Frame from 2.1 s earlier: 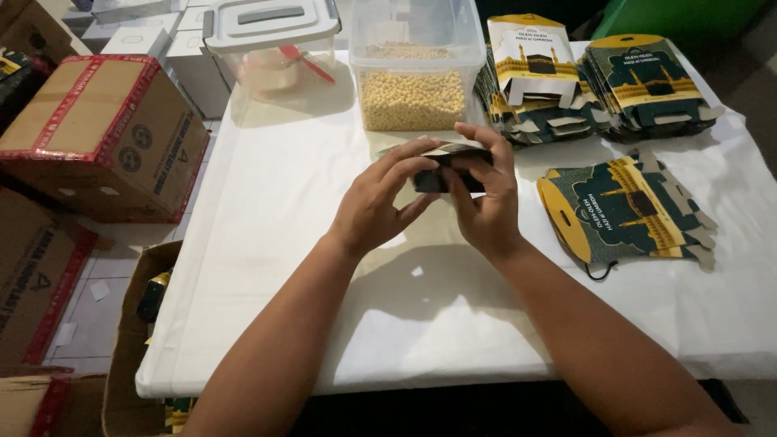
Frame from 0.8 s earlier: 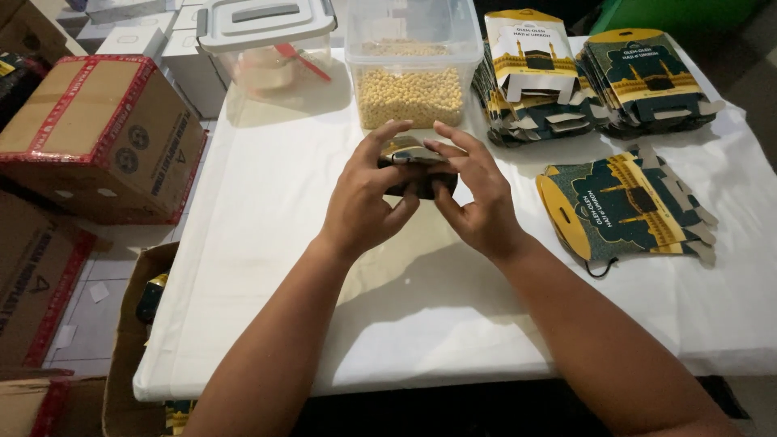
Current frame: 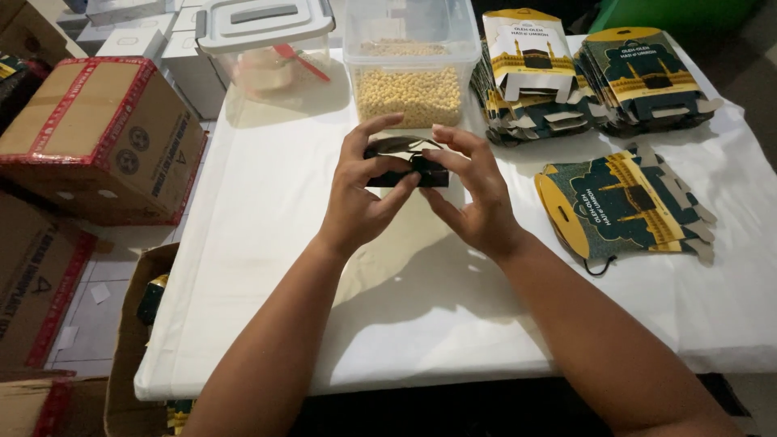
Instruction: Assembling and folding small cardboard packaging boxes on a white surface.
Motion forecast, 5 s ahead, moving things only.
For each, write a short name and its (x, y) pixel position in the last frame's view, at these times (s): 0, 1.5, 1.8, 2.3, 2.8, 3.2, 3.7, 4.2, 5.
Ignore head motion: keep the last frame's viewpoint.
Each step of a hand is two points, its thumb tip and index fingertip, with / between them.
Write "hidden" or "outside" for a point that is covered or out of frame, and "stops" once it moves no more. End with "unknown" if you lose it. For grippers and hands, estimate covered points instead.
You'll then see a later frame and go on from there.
green and gold cardboard gift box: (407, 164) (430, 174) (438, 177) (436, 170) (432, 148) (427, 171) (426, 173) (422, 126) (409, 154)
left hand: (418, 176)/(413, 171) (442, 219)/(426, 167) (441, 215)/(434, 177) (437, 208)/(420, 171) (439, 202)/(422, 139) (411, 185)/(407, 146) (428, 196)/(411, 155) (373, 146)/(342, 112) (437, 206)/(380, 103)
right hand: (421, 189)/(427, 151) (465, 207)/(450, 176) (462, 191)/(466, 134) (444, 176)/(459, 130) (425, 183)/(473, 116) (433, 196)/(456, 123) (427, 194)/(445, 151) (450, 151)/(512, 109) (453, 162)/(443, 131)

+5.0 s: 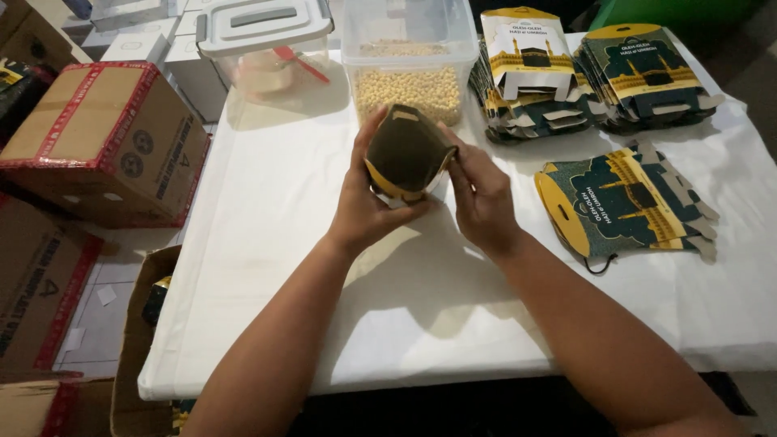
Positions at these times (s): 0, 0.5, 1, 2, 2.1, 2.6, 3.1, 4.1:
green and gold cardboard gift box: (407, 154) (414, 174) (418, 166) (407, 167) (405, 167) (408, 169) (407, 175) (410, 150)
left hand: (436, 206)/(377, 103) (415, 199)/(424, 130) (436, 210)/(388, 112) (377, 152)/(391, 125) (376, 152)/(389, 125) (390, 170)/(375, 130) (398, 168)/(381, 170) (402, 179)/(372, 130)
right hand: (451, 162)/(440, 131) (472, 167)/(468, 142) (463, 179)/(456, 165) (429, 178)/(447, 144) (427, 176)/(446, 141) (432, 172)/(445, 132) (408, 188)/(407, 154) (430, 158)/(439, 165)

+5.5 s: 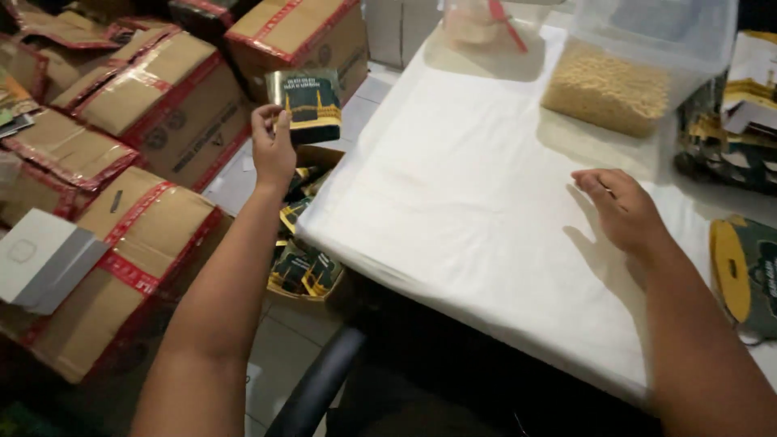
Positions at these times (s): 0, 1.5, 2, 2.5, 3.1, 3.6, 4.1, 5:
green and gold cardboard gift box: (748, 277) outside outside outside (594, 111) (601, 108) (589, 119) (615, 142)
left hand: (282, 113)/(281, 113) (578, 176)/(574, 162) (580, 176)/(576, 159) (582, 158)/(588, 154) (554, 120)/(560, 100) (585, 146)/(554, 52) (579, 153)/(559, 75) (574, 148)/(594, 129)
right hand: (585, 178)/(573, 178) outside outside outside (644, 147)/(668, 112) (615, 156)/(657, 111) (623, 154)/(732, 102) (622, 162)/(642, 143)

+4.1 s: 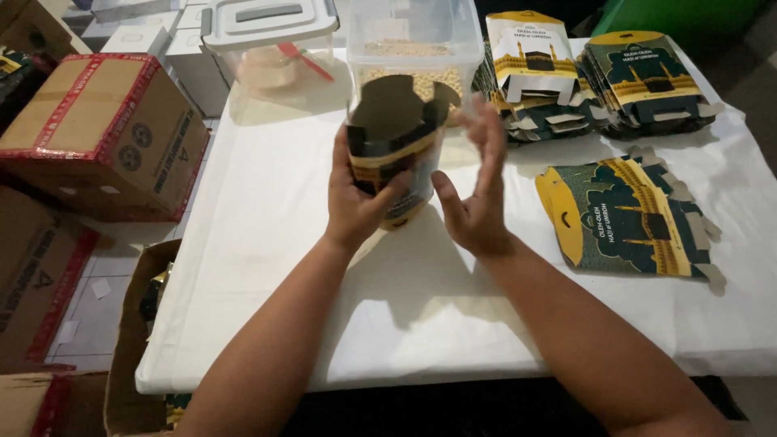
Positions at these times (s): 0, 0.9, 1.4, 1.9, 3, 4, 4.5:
green and gold cardboard gift box: (397, 146) (419, 169) (422, 169) (414, 166) (420, 166) (404, 169) (432, 148)
left hand: (404, 179)/(352, 115) (385, 192)/(396, 164) (401, 188)/(401, 178) (385, 176)/(383, 165) (417, 203)/(382, 165) (370, 179)/(333, 110) (414, 185)/(394, 144)
right hand: (433, 176)/(490, 105) (435, 185)/(442, 161) (413, 185)/(417, 179) (444, 178)/(443, 159) (429, 189)/(430, 181) (409, 241)/(440, 188) (458, 157)/(461, 145)

